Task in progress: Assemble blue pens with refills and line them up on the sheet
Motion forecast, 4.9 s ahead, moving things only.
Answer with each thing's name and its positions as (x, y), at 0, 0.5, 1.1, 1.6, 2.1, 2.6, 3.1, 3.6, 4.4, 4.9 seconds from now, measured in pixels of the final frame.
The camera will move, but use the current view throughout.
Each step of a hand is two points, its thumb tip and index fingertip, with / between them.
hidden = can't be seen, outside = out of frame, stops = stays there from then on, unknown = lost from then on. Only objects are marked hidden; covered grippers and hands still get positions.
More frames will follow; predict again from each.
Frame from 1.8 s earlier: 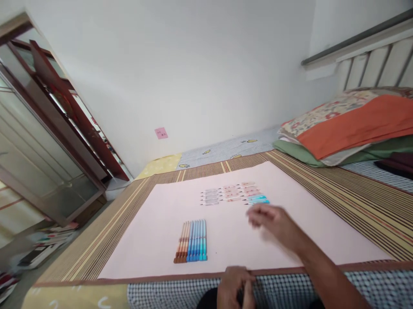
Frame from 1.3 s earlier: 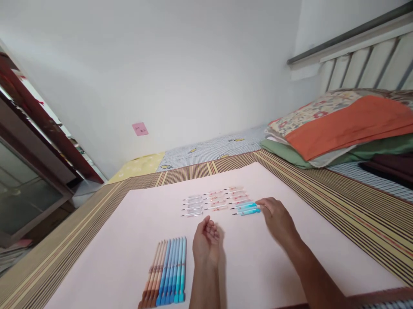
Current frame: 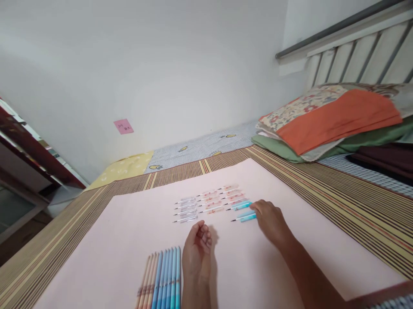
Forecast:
light blue pen front barrel: (245, 215) (246, 217) (215, 225) (211, 223) (203, 223) (206, 220) stops
white pen refill: (243, 218) (243, 218) (242, 221) (242, 224) (236, 217) (226, 213) (222, 214) (223, 215) stops
right hand: (260, 209)/(251, 209) (262, 220)/(255, 220) (234, 221)/(229, 222) (259, 222)/(256, 227) (240, 215)/(241, 216) (236, 207)/(234, 211) (236, 208)/(229, 210) (235, 207)/(229, 212) (232, 207)/(231, 218) (228, 211)/(228, 223)

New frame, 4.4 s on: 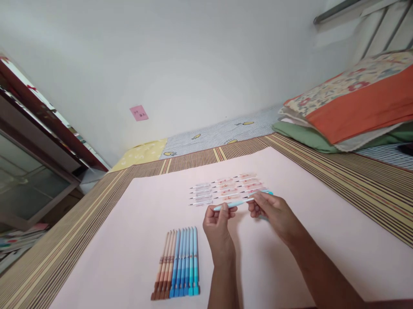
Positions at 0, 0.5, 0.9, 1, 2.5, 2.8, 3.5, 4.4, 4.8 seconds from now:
light blue pen front barrel: (227, 205) (224, 204) (219, 205) (217, 207) (224, 201) (216, 205) (211, 208) (209, 208) (208, 208)
white pen refill: (246, 200) (244, 202) (244, 200) (245, 200) (263, 194) (306, 170) (246, 200) (239, 205) (234, 210)
left hand: (224, 203)/(224, 206) (220, 202)/(222, 207) (210, 204)/(213, 207) (211, 206)/(212, 208) (229, 209)/(226, 210) (229, 203)/(228, 211) (224, 205)/(224, 207) (222, 204)/(221, 207) (221, 204)/(217, 198)
right hand: (253, 193)/(250, 204) (248, 196)/(246, 209) (257, 193)/(256, 205) (258, 192)/(258, 204) (278, 187)/(277, 192) (331, 173)/(320, 178) (264, 189)/(265, 201) (255, 202)/(257, 212) (247, 214)/(248, 222)

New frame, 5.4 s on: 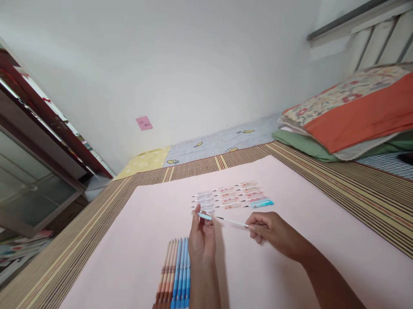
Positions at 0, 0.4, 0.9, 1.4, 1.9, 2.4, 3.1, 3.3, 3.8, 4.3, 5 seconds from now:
light blue pen front barrel: (205, 216) (208, 215) (215, 214) (231, 215) (224, 213) (227, 213) (225, 215) (228, 217) (231, 218) (230, 217) (234, 214)
white pen refill: (236, 223) (235, 223) (237, 218) (246, 215) (229, 210) (235, 209) (239, 214) hidden hidden hidden hidden
turquoise pen top half: (273, 229) (273, 229) (273, 229) (273, 229) (273, 229) (266, 222) (261, 215) (259, 217) (257, 221) (251, 222) (257, 223)
left hand: (195, 212)/(198, 206) (199, 210)/(200, 206) (209, 209)/(209, 209) (228, 212)/(227, 209) (220, 215)/(222, 213) (223, 216)/(222, 214) (227, 211)/(226, 213) (230, 212)/(229, 217) (234, 214)/(233, 219) (237, 215)/(235, 217) (233, 215)/(233, 209)
right hand: (250, 226)/(251, 234) (250, 227)/(250, 234) (250, 220)/(251, 227) (248, 212)/(249, 221) (289, 194)/(287, 191) (265, 222)/(264, 224) (253, 215)/(251, 214) (251, 217)/(248, 217) (251, 221)/(249, 225) (247, 221)/(251, 228) (249, 219)/(255, 232)

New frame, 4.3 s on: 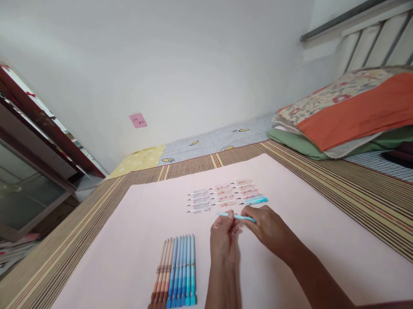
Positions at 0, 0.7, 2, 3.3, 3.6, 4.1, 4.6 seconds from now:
light blue pen front barrel: (227, 215) (231, 212) (229, 213) (216, 218) (217, 218) (213, 215) (211, 218)
turquoise pen top half: (247, 219) (254, 219) (248, 223) (234, 231) (234, 232) (232, 235) (224, 241)
left hand: (234, 212)/(232, 214) (231, 212)/(230, 206) (234, 215)/(235, 212) (210, 208)/(211, 205) (209, 207)/(215, 204) (210, 208)/(211, 208) (208, 208)/(210, 206)
right hand: (244, 217)/(247, 225) (246, 215)/(251, 228) (242, 221)/(252, 232) (242, 240)/(241, 236) (243, 241)/(242, 237) (243, 248)/(242, 244) (235, 250)/(231, 249)

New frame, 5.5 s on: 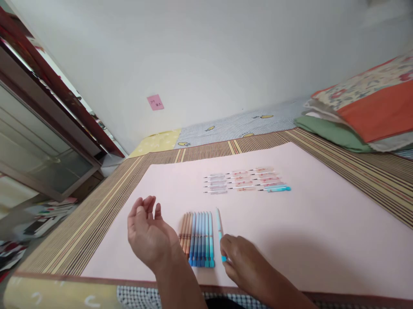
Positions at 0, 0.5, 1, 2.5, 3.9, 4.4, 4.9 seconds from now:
light blue pen front barrel: (274, 187) (274, 187) (274, 187) (270, 185) (269, 201) (249, 197) (232, 197)
turquoise pen top half: (279, 190) (279, 190) (279, 190) (273, 187) (297, 204) stops
left hand: (143, 207)/(140, 201) (150, 204)/(149, 199) (154, 201)/(154, 196) (191, 185)/(189, 184) (237, 191)/(236, 192) (245, 196)/(245, 195) (238, 197)/(238, 198)
right hand: (232, 263)/(226, 259) (224, 266)/(222, 267) (224, 268)/(220, 265) (281, 187)/(273, 188) (286, 203)/(279, 202) (262, 200)/(256, 198) (281, 199)/(278, 203)

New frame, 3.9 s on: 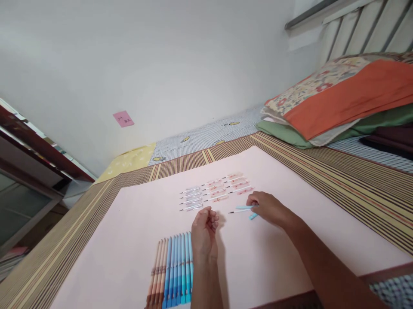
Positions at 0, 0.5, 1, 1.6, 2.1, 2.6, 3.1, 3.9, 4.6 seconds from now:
light blue pen front barrel: (244, 208) (222, 210) (208, 212) (201, 215) (212, 209) (214, 209) (213, 212) (213, 212) (201, 209)
white pen refill: (240, 211) (240, 211) (240, 211) (236, 218) (233, 205) (234, 207) (233, 209) (232, 210) (224, 207)
left hand: (208, 208)/(209, 208) (218, 210)/(217, 210) (212, 212)/(213, 213) (201, 211)/(200, 211) (216, 209)/(218, 208) (216, 210)/(219, 210) (217, 214)/(215, 218) (214, 214)/(215, 218) (213, 206)/(213, 210)
right hand: (256, 208)/(251, 209) (231, 213)/(225, 212) (250, 206)/(249, 211) (247, 214)/(242, 218) (238, 203)/(233, 205) (239, 206)/(233, 208) (237, 206)/(232, 209) (237, 207)/(232, 210) (233, 202)/(228, 207)

